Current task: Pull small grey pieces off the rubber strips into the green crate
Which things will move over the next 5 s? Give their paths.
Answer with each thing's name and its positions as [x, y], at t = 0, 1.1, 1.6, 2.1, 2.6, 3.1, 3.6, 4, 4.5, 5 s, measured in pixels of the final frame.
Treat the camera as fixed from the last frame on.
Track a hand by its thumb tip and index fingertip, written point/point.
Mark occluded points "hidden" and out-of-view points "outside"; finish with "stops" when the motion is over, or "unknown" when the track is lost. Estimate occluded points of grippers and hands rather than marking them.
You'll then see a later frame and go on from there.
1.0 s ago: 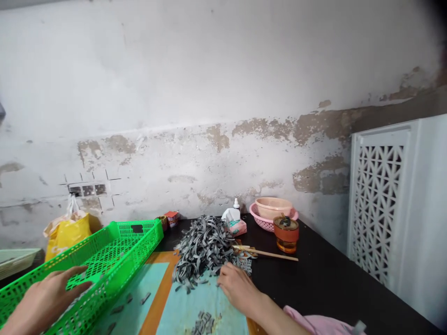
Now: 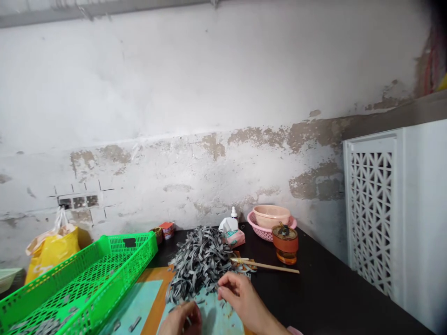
small grey rubber strip: [217, 289] [215, 291] [216, 306] [217, 317] [220, 314] [217, 319] [216, 320] [219, 319] [216, 316] [209, 306]
left hand: [205, 316]/[201, 320] [211, 297]/[211, 291] [213, 303]/[214, 299] [218, 314]/[219, 310] [213, 313]/[213, 306] [216, 317]/[216, 313] [216, 318]/[216, 314] [218, 318]/[218, 315] [217, 317]/[217, 313] [206, 303]/[204, 297]
right hand: [220, 288]/[218, 293] [217, 290]/[222, 297] [215, 307]/[221, 309] [217, 317]/[225, 308] [222, 310]/[217, 309] [219, 331]/[222, 326] [218, 322]/[224, 317] [217, 322]/[223, 319] [214, 320]/[222, 317] [216, 310]/[219, 313]

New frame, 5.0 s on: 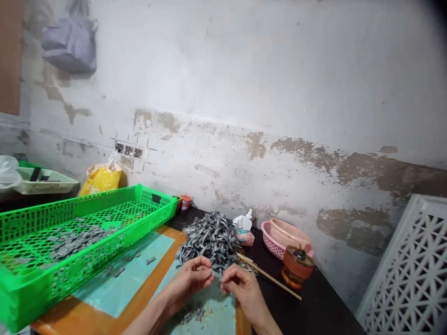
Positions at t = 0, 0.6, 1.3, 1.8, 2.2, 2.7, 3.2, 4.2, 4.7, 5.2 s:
small grey rubber strip: [217, 275] [221, 272] [220, 290] [219, 283] [218, 284] [219, 283] [221, 279] [220, 274] stops
left hand: [215, 272]/[213, 267] [220, 275]/[220, 276] [224, 295]/[220, 291] [223, 285]/[225, 286] [224, 283]/[222, 285] [219, 287]/[221, 286] [224, 285]/[225, 283] [223, 280]/[224, 278] [223, 274]/[225, 276] [224, 276]/[224, 276]
right hand: [222, 282]/[223, 285] [221, 284]/[222, 272] [221, 288]/[221, 289] [219, 288]/[221, 286] [217, 285]/[221, 285] [218, 287]/[223, 281] [219, 282]/[226, 275] [222, 276]/[225, 277] [222, 276]/[227, 271] [223, 274]/[230, 272]

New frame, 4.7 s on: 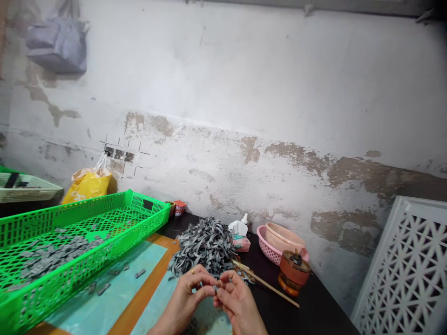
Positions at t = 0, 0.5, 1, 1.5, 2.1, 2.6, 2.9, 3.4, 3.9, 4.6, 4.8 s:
small grey rubber strip: [216, 288] [216, 287] [215, 295] [216, 294] [205, 277] hidden hidden hidden hidden hidden hidden
small grey rubber strip: hidden hidden hidden hidden hidden hidden [213, 283] [217, 287] [215, 283] [216, 287] [216, 292]
left hand: [219, 287]/[221, 288] [220, 289]/[220, 288] [219, 295]/[214, 297] [220, 295]/[215, 293] [205, 272]/[204, 282] [113, 223]/[109, 225] [188, 308]/[196, 309] [207, 307]/[208, 309] [215, 282]/[215, 270] [218, 287]/[216, 275] [220, 291]/[216, 287]
right hand: [218, 289]/[223, 282] [219, 287]/[226, 284] [215, 292]/[221, 288] [219, 290]/[219, 294] [222, 283]/[224, 288] unknown

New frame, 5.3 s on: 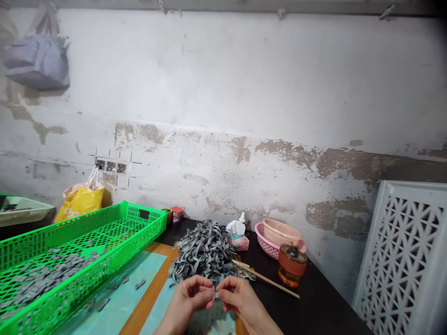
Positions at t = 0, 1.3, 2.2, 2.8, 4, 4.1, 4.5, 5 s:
small grey rubber strip: [215, 295] [217, 307] [213, 298] [214, 291] [215, 298] stops
left hand: [215, 291]/[212, 288] [221, 302]/[217, 300] [214, 292]/[205, 293] [216, 289]/[218, 289] [220, 300]/[224, 302] [219, 301]/[221, 300] [219, 301]/[217, 303] [220, 301]/[218, 300]
right hand: [216, 296]/[218, 293] [217, 309]/[220, 310] [217, 299]/[217, 305] [214, 301]/[219, 298] [216, 305]/[216, 303] [216, 306]/[217, 304] [214, 303]/[219, 299] [216, 299]/[223, 289]

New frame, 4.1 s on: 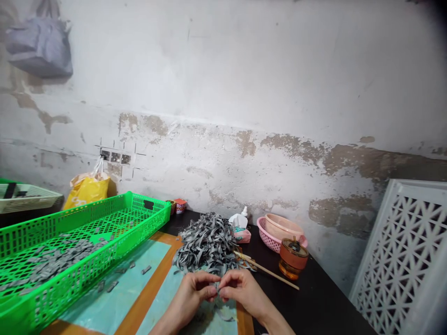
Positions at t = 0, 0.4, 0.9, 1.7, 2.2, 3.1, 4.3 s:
left hand: [222, 288]/[223, 288] [222, 289]/[219, 290] [223, 288]/[221, 287] [223, 288]/[221, 285] [221, 282]/[222, 280] [218, 278]/[222, 276] [222, 284]/[221, 284]
right hand: [218, 293]/[219, 291] [217, 290]/[222, 287] [219, 287]/[226, 277] [222, 287]/[229, 281] [222, 283]/[227, 278] [223, 279]/[228, 272] [223, 283]/[227, 276]

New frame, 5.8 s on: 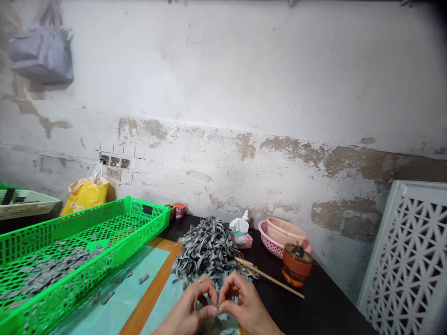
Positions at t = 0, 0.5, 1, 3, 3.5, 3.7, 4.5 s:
small grey rubber strip: [218, 306] [216, 297] [217, 292] [219, 285] [216, 283] [218, 286] [219, 291]
left hand: [222, 307]/[218, 310] [220, 292]/[218, 300] [220, 290]/[217, 291] [217, 283]/[207, 285] unknown
right hand: [221, 306]/[222, 299] [216, 293]/[221, 297] [219, 288]/[219, 295] [221, 290]/[224, 292] [219, 291]/[220, 290] [221, 291]/[220, 291] [221, 298]/[219, 290]

